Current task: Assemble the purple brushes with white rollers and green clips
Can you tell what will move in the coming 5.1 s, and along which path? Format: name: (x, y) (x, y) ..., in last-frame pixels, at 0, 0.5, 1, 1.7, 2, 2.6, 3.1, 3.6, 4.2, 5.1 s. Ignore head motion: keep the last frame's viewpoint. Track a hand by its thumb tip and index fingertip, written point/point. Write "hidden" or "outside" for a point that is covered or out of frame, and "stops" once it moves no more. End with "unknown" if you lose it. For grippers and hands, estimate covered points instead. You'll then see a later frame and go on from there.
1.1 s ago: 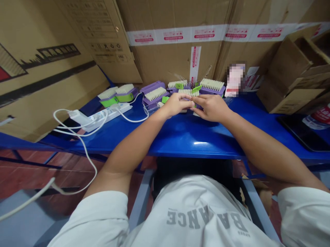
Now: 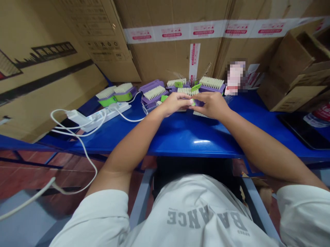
purple brush with white roller and green clip: (199, 106) (199, 106) (198, 106) (197, 106) (198, 105) (199, 106) (199, 106) (199, 106) (202, 102) (193, 102)
left hand: (195, 104)/(194, 102) (193, 106)/(193, 101) (193, 107)/(192, 101) (195, 108)/(192, 101) (193, 107)/(192, 99) (194, 106)/(194, 100) (194, 108)/(194, 102) (194, 108)/(192, 102) (193, 106)/(185, 97) (197, 113)/(192, 83)
right hand: (190, 107)/(189, 101) (190, 108)/(192, 100) (190, 108)/(188, 101) (190, 108)/(188, 100) (191, 111)/(192, 95) (192, 108)/(196, 101) (192, 109)/(195, 102) (193, 109)/(196, 102) (192, 101)/(197, 97) unknown

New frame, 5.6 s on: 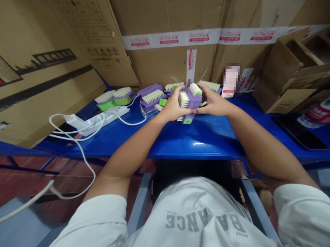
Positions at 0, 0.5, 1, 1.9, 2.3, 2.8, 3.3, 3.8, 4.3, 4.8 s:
purple brush with white roller and green clip: (190, 104) (192, 108) (192, 109) stops
clear plastic cover: hidden (218, 106) (217, 106) (210, 102) (208, 102) (207, 104) (206, 105) stops
left hand: (192, 112)/(185, 87) (191, 116)/(191, 90) (190, 118)/(193, 91) stops
right hand: (190, 115)/(188, 86) (216, 108)/(221, 101) (213, 113)/(215, 105) (209, 114)/(200, 96) (205, 116)/(198, 97) (204, 117)/(196, 100) (202, 119)/(196, 101) stops

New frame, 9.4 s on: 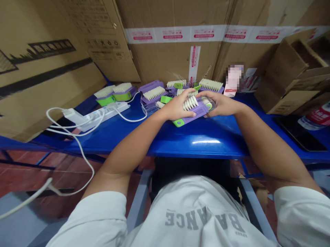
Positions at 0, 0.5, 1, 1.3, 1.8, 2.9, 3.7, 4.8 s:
left hand: (193, 116)/(196, 90) (194, 105)/(195, 99) (195, 121)/(196, 93) (190, 118)/(195, 95) (191, 118)/(198, 97) stops
right hand: (202, 119)/(194, 100) (200, 116)/(201, 106) (194, 101)/(201, 102) (194, 104)/(199, 102) (193, 110)/(197, 105) stops

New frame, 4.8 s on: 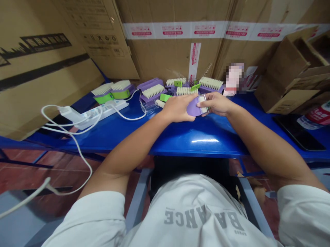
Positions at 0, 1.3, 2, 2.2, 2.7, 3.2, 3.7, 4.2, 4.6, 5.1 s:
purple brush with white roller and green clip: (192, 108) (192, 106) (184, 88) (149, 61) (95, 71) (103, 79) stops
clear plastic cover: (203, 104) (203, 103) (193, 83) (155, 58) (120, 63) hidden hidden hidden hidden hidden
left hand: (190, 117)/(198, 95) (191, 117)/(197, 92) (189, 102)/(186, 69) (166, 80)/(148, 49) (125, 60)/(123, 58) (144, 78)/(128, 74) (146, 80)/(141, 77) (153, 93)/(151, 88) (153, 96)/(150, 89) (152, 97)/(150, 89)
right hand: (191, 109)/(198, 105) (253, 60)/(245, 51) (221, 78)/(209, 75) (213, 81)/(205, 82) (207, 80)/(207, 90) (201, 86)/(203, 97) (195, 100)/(197, 103) (194, 102)/(195, 104) (200, 97)/(199, 97) (202, 104)/(203, 96)

